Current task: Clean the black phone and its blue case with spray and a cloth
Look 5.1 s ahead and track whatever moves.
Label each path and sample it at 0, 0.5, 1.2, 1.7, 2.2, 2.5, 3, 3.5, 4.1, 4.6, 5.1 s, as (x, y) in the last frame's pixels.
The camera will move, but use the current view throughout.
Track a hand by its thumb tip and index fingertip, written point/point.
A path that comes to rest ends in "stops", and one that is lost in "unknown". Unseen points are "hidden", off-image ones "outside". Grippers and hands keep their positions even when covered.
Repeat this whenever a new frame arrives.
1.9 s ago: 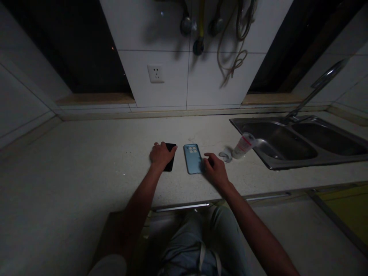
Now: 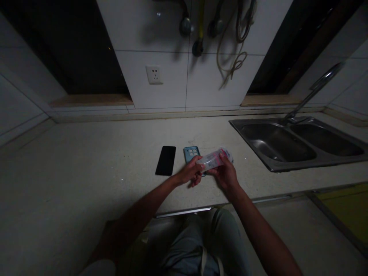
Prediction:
clear cleaner bottle with pink label: (214, 159) (215, 158) (235, 154) (243, 150) (244, 151) (240, 147) (225, 141) (223, 143) (223, 145) (220, 149) (225, 159)
small grey-white cloth: (229, 164) (229, 164) (229, 164) (228, 163) (227, 161) (209, 160) (203, 157) (209, 158) (198, 159) (197, 167) (203, 178)
left hand: (206, 166)/(204, 162) (206, 163)/(211, 156) (198, 156)/(199, 150) (225, 161)/(221, 155) (210, 152)/(209, 153) (191, 151)/(196, 148) (194, 149)/(196, 150) (197, 151)/(200, 151) (195, 146)/(196, 151) (202, 154)/(201, 157) (211, 165)/(207, 166)
right hand: (220, 154)/(218, 156) (224, 151)/(220, 152) (247, 149)/(242, 148) (254, 147)/(250, 146) (255, 146)/(251, 146) (247, 144)/(246, 143) (218, 143)/(223, 139) (219, 143)/(221, 141) (231, 140)/(228, 138) (212, 150)/(219, 146) (218, 162)/(224, 155)

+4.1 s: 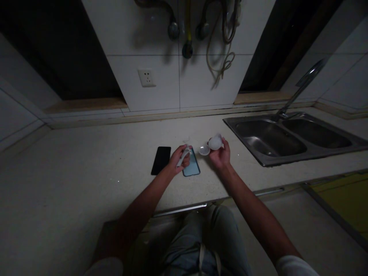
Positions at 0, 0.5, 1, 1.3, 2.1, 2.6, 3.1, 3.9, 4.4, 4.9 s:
blue phone case: (191, 163) (191, 163) (191, 163) (191, 163) (191, 163) (191, 163) (188, 164) (186, 161) (186, 164) (184, 160)
clear cleaner bottle with pink label: (215, 143) (212, 147) (217, 156) (225, 153) (236, 145) stops
small grey-white cloth: (184, 156) (184, 162) (187, 169) (187, 163) (189, 154) (198, 152) (199, 148) (196, 148) (188, 147) (193, 166)
left hand: (188, 145)/(189, 150) (194, 152)/(194, 156) (203, 162)/(200, 164) (194, 150)/(197, 152) (185, 144)/(186, 141) (185, 150)/(183, 142) (184, 157)/(181, 145) (182, 145)/(192, 146) (180, 143)/(192, 146) (177, 143)/(191, 144)
right hand: (222, 138)/(220, 136) (205, 148)/(211, 144) (210, 160)/(216, 152) (218, 157)/(226, 149) (207, 153)/(209, 143) (202, 139)/(204, 144) (202, 140)/(204, 145) (202, 142)/(202, 141) (183, 156)/(177, 152) (200, 179)/(188, 177)

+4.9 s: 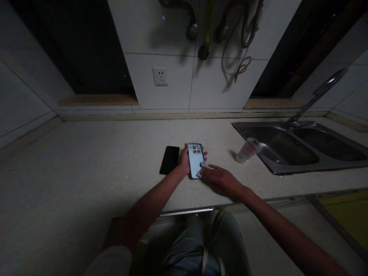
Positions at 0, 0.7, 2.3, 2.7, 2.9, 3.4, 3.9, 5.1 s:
blue phone case: (196, 161) (197, 164) (196, 162) (199, 165) (200, 166) (204, 163) (202, 167) (201, 168)
small grey-white cloth: (204, 168) (198, 150) (202, 161) (213, 159) (213, 168) (213, 155) (202, 149) (204, 159)
right hand: (209, 182)/(197, 178) (194, 156)/(188, 156) (205, 153)/(203, 155) (214, 146)/(211, 152) (208, 153)/(203, 156) (211, 148)/(212, 146) (202, 149)/(199, 147) (208, 159)/(202, 157)

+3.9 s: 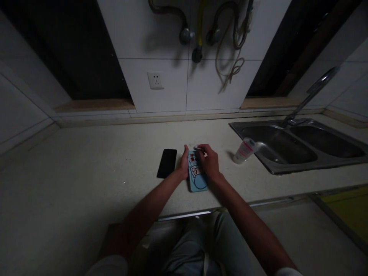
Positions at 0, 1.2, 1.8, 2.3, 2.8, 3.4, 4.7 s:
small grey-white cloth: (198, 151) (201, 160) (193, 163) (194, 168) (202, 186) (202, 180) (185, 165)
right hand: (198, 151)/(196, 149) (205, 160)/(199, 159) (190, 169)/(184, 168) (195, 173)/(192, 171) (203, 190)/(202, 189) (202, 186)/(198, 186) (190, 166)/(185, 167)

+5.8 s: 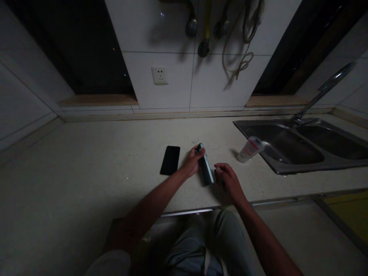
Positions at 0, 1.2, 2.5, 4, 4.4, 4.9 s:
black phone with white back: (170, 160) (173, 161) (189, 160) (189, 157) (189, 161) (184, 155)
blue phone case: (205, 165) (223, 162) stops
small grey-white cloth: (218, 170) hidden hidden (189, 160) (195, 148) (186, 154)
left hand: (205, 149)/(201, 147) (181, 154)/(169, 149) (178, 142)/(194, 146) (174, 143)/(196, 146) (182, 143)/(198, 147) (175, 144)/(189, 143)
right hand: (217, 170)/(215, 168) (215, 185)/(214, 181) unknown

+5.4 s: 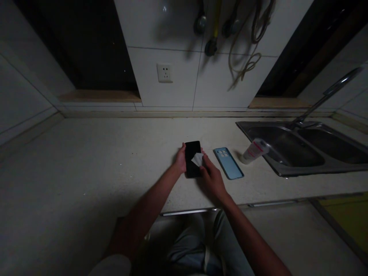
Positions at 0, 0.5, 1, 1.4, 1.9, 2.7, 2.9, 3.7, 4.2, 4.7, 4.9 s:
small grey-white cloth: (197, 159) (196, 146) (191, 147) (192, 165) (199, 168) (200, 148) (189, 149) (189, 153) (182, 156) (177, 174) (184, 156)
right hand: (201, 167)/(202, 153) (201, 153)/(197, 141) (189, 159)/(179, 153) (197, 175)/(186, 172) (208, 172)/(198, 167) (205, 150)/(201, 145) (194, 160)/(187, 154) (195, 168)/(188, 158) (181, 174)/(180, 157) (179, 196)/(178, 175) (180, 180)/(184, 159)

